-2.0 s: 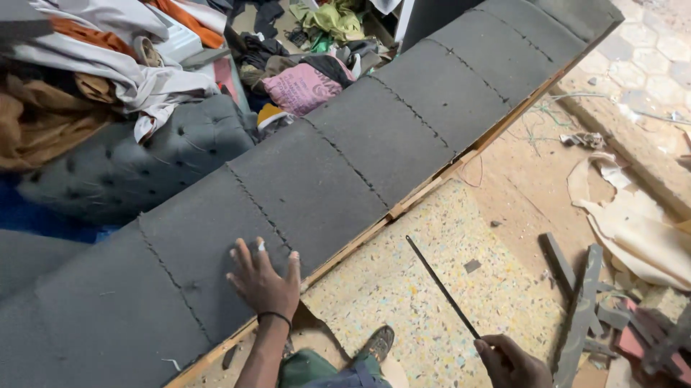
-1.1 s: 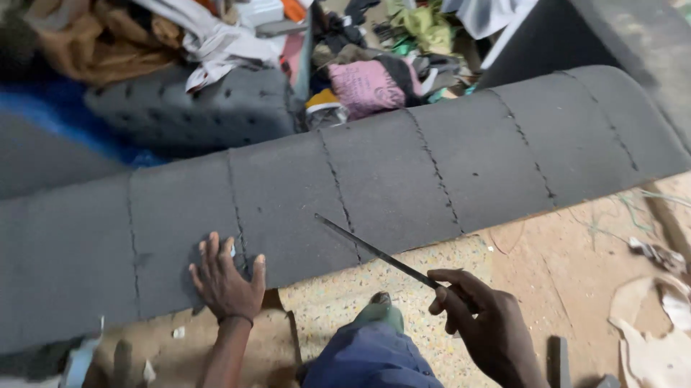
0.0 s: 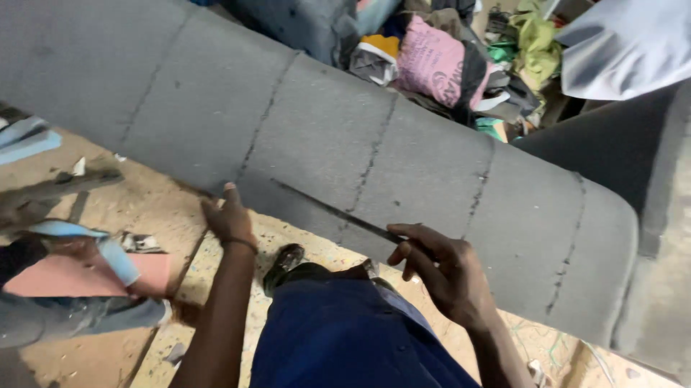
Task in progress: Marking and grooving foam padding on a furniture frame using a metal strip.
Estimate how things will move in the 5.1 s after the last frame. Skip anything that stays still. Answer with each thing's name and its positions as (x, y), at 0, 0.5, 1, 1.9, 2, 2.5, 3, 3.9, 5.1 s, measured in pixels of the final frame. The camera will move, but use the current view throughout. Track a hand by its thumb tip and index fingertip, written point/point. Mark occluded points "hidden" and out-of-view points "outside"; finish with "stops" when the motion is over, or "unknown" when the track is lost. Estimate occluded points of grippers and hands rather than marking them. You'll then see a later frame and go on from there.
thin metal strip: (341, 213) (405, 220) (330, 233) (191, 183) (185, 183) (193, 188) (187, 191) (195, 195) (199, 195)
left hand: (229, 186)/(220, 194) (247, 201)/(239, 190) (229, 198)/(218, 198) (251, 184)/(246, 184) (253, 182)/(250, 181) (246, 186)/(243, 184) (244, 187)/(243, 191) (240, 181)/(258, 186) (228, 190)/(234, 188)
right hand: (404, 243)/(388, 231) (472, 246)/(447, 232) (394, 243)/(371, 226) (204, 166)/(197, 163) (208, 170)/(204, 172) (205, 173)/(205, 176) (196, 179)/(199, 177) (215, 186)/(214, 190) (220, 185)/(211, 184)

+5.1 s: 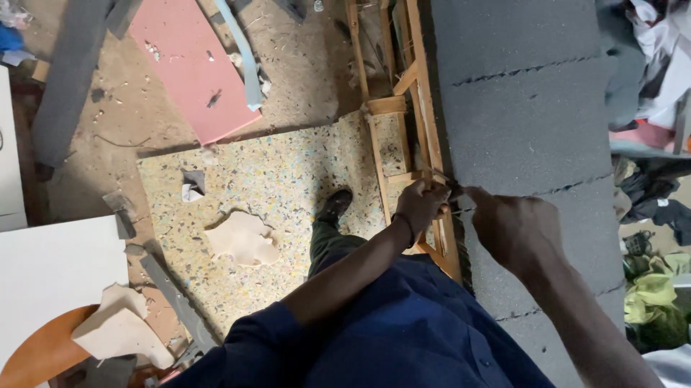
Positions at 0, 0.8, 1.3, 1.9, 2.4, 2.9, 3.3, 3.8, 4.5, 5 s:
thin metal strip: (453, 185) (451, 209) (447, 203) (456, 223) (452, 223) (453, 221) (454, 219) (448, 211) (450, 182) (455, 200)
left hand: (448, 188)/(447, 188) (440, 194)/(437, 192) (429, 193)/(427, 180) (442, 196)/(439, 193) (445, 198)/(441, 195) (442, 195)/(437, 193) (444, 194)/(437, 195) (437, 192)/(435, 190) (446, 192)/(444, 191) (433, 186)/(429, 190)
right hand: (488, 208)/(470, 189) (461, 267)/(458, 239) (447, 261)/(449, 255) (460, 253)/(465, 257) (466, 259)/(454, 269) (458, 259)/(456, 251) (454, 278)/(456, 258) (444, 284)/(455, 260) (469, 230)/(461, 201) (483, 250)/(470, 218)

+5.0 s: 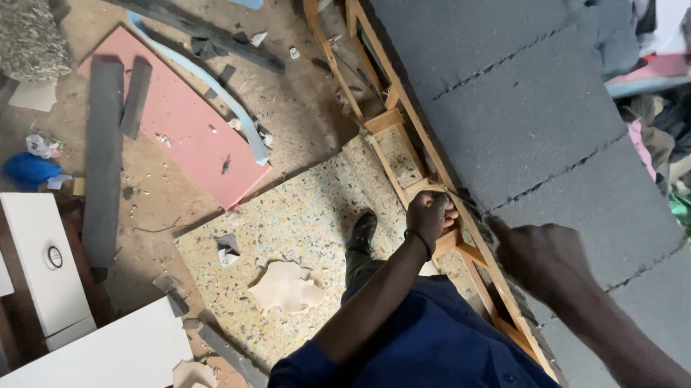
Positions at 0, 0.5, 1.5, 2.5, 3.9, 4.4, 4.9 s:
thin metal strip: (471, 206) (445, 141) (480, 192) (520, 288) outside outside outside
left hand: (446, 197)/(442, 202) (422, 177)/(430, 188) (429, 179)/(426, 180) (462, 235)/(454, 238) (530, 328)/(510, 316) (581, 355)/(512, 316) (549, 354)/(495, 306)
right hand: (514, 248)/(492, 218) (494, 183)/(484, 179) (537, 224)/(509, 200) (583, 338)/(559, 317) outside outside outside

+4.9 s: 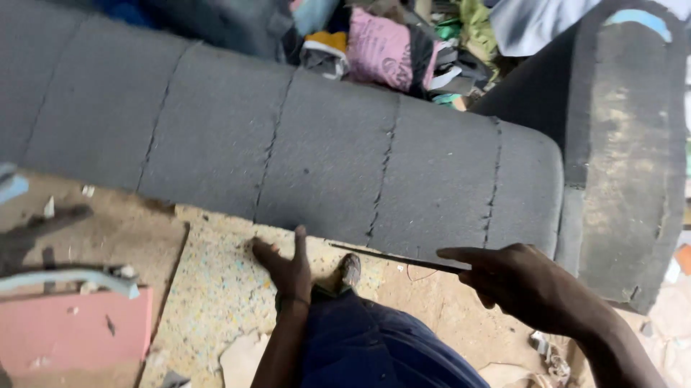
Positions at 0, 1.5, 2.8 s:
thin metal strip: (402, 260) (463, 187) (394, 127)
left hand: (298, 232)/(256, 236) (374, 175)/(376, 162) (371, 179)/(369, 161)
right hand: (465, 279)/(438, 255) (454, 236)/(449, 247) (399, 114)/(398, 112)

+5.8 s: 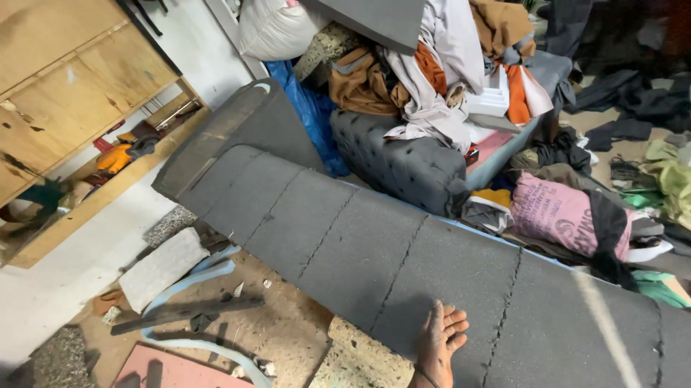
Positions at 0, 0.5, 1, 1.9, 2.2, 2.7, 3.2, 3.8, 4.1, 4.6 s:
thin metal strip: hidden hidden outside (161, 376) (162, 307) (200, 174) (190, 159) (206, 154) (211, 158) (218, 144)
left hand: (432, 300)/(451, 307) (402, 333)/(417, 327) outside (150, 374)/(155, 385) (141, 309)/(142, 319) (137, 208)/(141, 215) (150, 182)/(155, 185) (162, 144)/(171, 147) (172, 128)/(178, 129) (199, 96)/(199, 96)

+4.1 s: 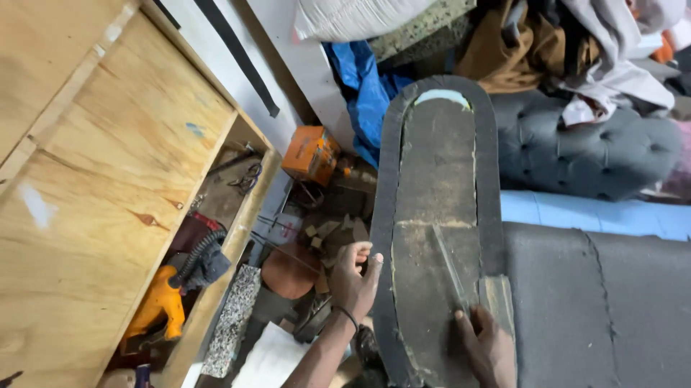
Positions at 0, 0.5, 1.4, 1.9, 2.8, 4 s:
thin metal strip: (450, 271) (473, 246) (440, 84) (431, 88) stops
left hand: (377, 251)/(370, 243) (378, 161)/(367, 159) (405, 94)/(401, 96) (424, 103)/(413, 104) (424, 98)/(418, 97) (409, 117)/(399, 126)
right hand: (459, 311)/(468, 323) (472, 285)/(474, 304) (441, 120)/(452, 126) (435, 120)/(448, 125) stops

